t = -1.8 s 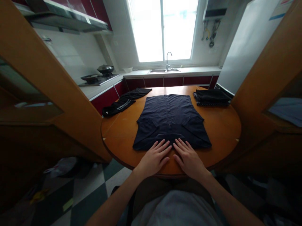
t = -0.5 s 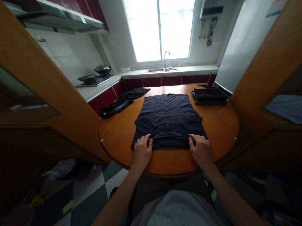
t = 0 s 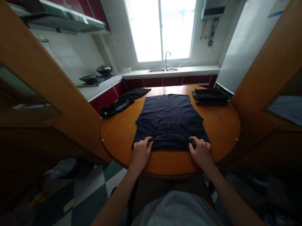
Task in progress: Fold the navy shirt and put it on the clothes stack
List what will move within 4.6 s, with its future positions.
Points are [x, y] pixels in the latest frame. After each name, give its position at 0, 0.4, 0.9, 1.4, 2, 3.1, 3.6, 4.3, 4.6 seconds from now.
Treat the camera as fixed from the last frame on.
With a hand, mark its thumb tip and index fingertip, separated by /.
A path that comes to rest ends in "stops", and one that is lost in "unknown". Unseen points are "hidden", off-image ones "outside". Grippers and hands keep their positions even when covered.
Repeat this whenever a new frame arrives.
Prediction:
navy shirt: [170, 121] [169, 121] [169, 121] [169, 121] [169, 120] [169, 119] [169, 118] [168, 115] [168, 113]
left hand: [151, 142]/[151, 138] [171, 149]/[173, 137] [163, 152]/[161, 137] [152, 154]/[152, 140] [151, 149]/[160, 142] [155, 133]/[157, 133] [149, 128]/[150, 128] [148, 112]/[148, 111] [152, 112]/[151, 112]
right hand: [191, 143]/[189, 139] [175, 145]/[172, 135] [175, 152]/[176, 137] [187, 153]/[186, 138] [189, 148]/[177, 142] [187, 133]/[185, 136] [188, 127]/[189, 129] [190, 110]/[191, 113] [185, 111]/[187, 114]

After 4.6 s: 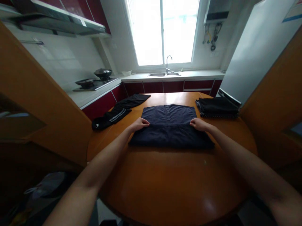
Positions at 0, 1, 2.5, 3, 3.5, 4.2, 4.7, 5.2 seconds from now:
navy shirt: [170, 127] [170, 125] [165, 135] [165, 150] [166, 148] [166, 143] stops
left hand: [151, 126]/[150, 125] [167, 137]/[167, 128] [126, 162]/[133, 156] [131, 147]/[133, 145] [142, 144]/[139, 146] [143, 139]/[143, 134] [164, 168]/[166, 152] [151, 139]/[150, 136]
right hand: [189, 124]/[192, 128] [174, 136]/[174, 127] [209, 152]/[199, 150] [196, 142]/[193, 140] [187, 141]/[190, 141] [188, 134]/[187, 133] [175, 164]/[173, 148] [183, 136]/[182, 134]

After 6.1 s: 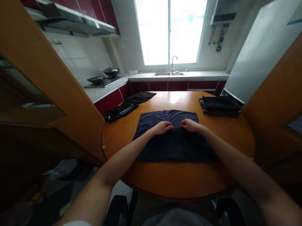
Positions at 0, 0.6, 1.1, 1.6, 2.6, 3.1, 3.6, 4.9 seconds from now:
left hand: [173, 127]/[172, 129] [180, 126]/[178, 128] [181, 127]/[178, 127] [177, 127]/[178, 122] [152, 135]/[149, 127] [164, 151]/[164, 139] [148, 159]/[149, 146] [133, 131]/[132, 125]
right hand: [181, 127]/[182, 129] [193, 125]/[197, 130] [197, 120]/[196, 120] [185, 133]/[187, 125] [183, 137]/[183, 129] [174, 148]/[173, 137] [195, 151]/[193, 139] [207, 127]/[205, 124]

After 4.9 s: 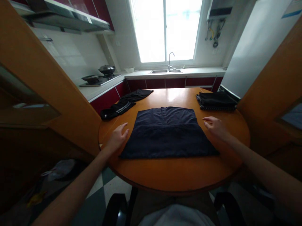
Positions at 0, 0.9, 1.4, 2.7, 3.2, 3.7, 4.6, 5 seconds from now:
navy shirt: [168, 132] [167, 137] [167, 134] [167, 141] stops
left hand: [129, 129]/[128, 123] [145, 114]/[141, 113] [143, 109]/[142, 108] [128, 148]/[132, 149] [145, 151]/[156, 146] [146, 152]/[156, 148] [165, 136]/[167, 135] [172, 133]/[172, 125]
right hand: [204, 122]/[201, 119] [185, 110]/[187, 110] [186, 106]/[186, 107] [205, 145]/[200, 146] [179, 156]/[173, 153] [171, 152]/[171, 155] [171, 134]/[168, 134] [173, 130]/[175, 123]

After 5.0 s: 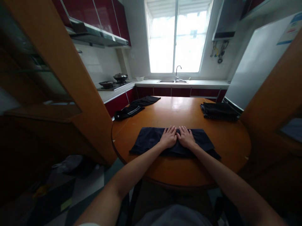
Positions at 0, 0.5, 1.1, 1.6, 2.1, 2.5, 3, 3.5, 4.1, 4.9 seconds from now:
left hand: [177, 137]/[176, 130] [149, 136]/[146, 130] [169, 169]/[173, 154] [146, 145]/[147, 140] [134, 141]/[133, 138] [133, 144]/[134, 142] [158, 130]/[158, 124] [175, 136]/[174, 129] [174, 136]/[175, 129] [175, 136]/[170, 128]
right hand: [177, 134]/[179, 129] [197, 137]/[202, 131] [177, 169]/[175, 153] [178, 169]/[175, 155] [213, 143]/[214, 140] [214, 147]/[212, 143] [215, 145]/[214, 143] [206, 138]/[205, 132] [183, 133]/[187, 128] [179, 134]/[183, 128]

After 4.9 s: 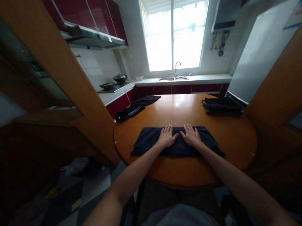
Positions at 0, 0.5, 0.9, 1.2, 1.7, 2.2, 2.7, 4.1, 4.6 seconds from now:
navy shirt: [176, 142] [176, 142] [176, 142] [176, 142] [176, 142] [174, 142] [174, 140] [175, 141] [164, 142]
left hand: [177, 133]/[171, 126] [152, 134]/[148, 129] [168, 130]/[163, 123] [183, 133]/[182, 127] [181, 133]/[181, 126] [190, 144]/[188, 134] [184, 136]/[186, 131] [182, 137]/[181, 128] [169, 124]/[171, 122]
right hand: [181, 131]/[185, 125] [181, 131]/[185, 126] [181, 131]/[185, 126] [184, 131]/[185, 126] [191, 129]/[195, 125] [202, 131]/[204, 130] [203, 134]/[204, 133] [206, 119]/[207, 120] [171, 118]/[172, 116]

